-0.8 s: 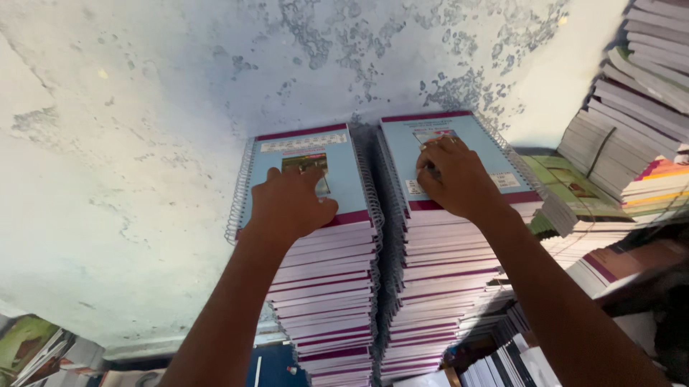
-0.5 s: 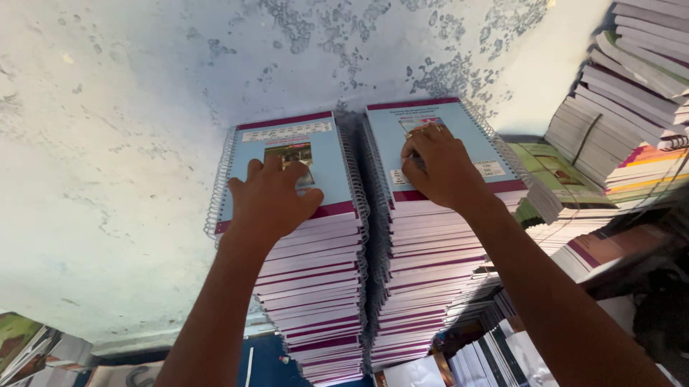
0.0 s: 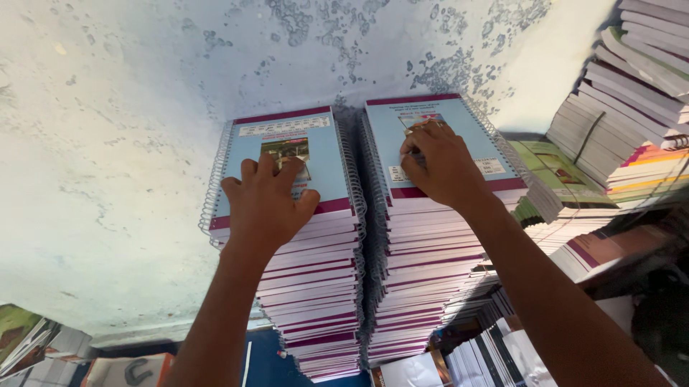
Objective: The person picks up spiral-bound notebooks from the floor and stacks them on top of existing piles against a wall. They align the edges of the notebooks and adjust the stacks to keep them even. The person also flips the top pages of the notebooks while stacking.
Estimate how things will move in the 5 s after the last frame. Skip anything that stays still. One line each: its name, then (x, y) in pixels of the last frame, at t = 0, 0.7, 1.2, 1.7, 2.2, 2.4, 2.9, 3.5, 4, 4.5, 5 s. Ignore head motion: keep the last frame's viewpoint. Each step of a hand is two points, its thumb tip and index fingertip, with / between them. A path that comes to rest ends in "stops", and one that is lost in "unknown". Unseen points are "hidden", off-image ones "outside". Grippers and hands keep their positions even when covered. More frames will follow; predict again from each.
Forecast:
left hand: (309, 196)/(295, 167) (307, 192)/(296, 165) (334, 206)/(318, 186) (324, 192)/(316, 189) (296, 169)/(301, 181) (291, 167)/(298, 177) (294, 171)/(300, 182) (291, 170)/(297, 185) (289, 168)/(296, 179) (292, 170)/(296, 184) (322, 208)/(316, 197)
right hand: (407, 159)/(409, 154) (389, 189)/(401, 169) (390, 210)/(398, 167) (396, 207)/(401, 172) (401, 209)/(400, 179) (400, 207)/(401, 179) (403, 185)/(406, 175) (418, 165)/(414, 161) (437, 147)/(425, 148) (441, 142)/(427, 143) (411, 175)/(405, 171)

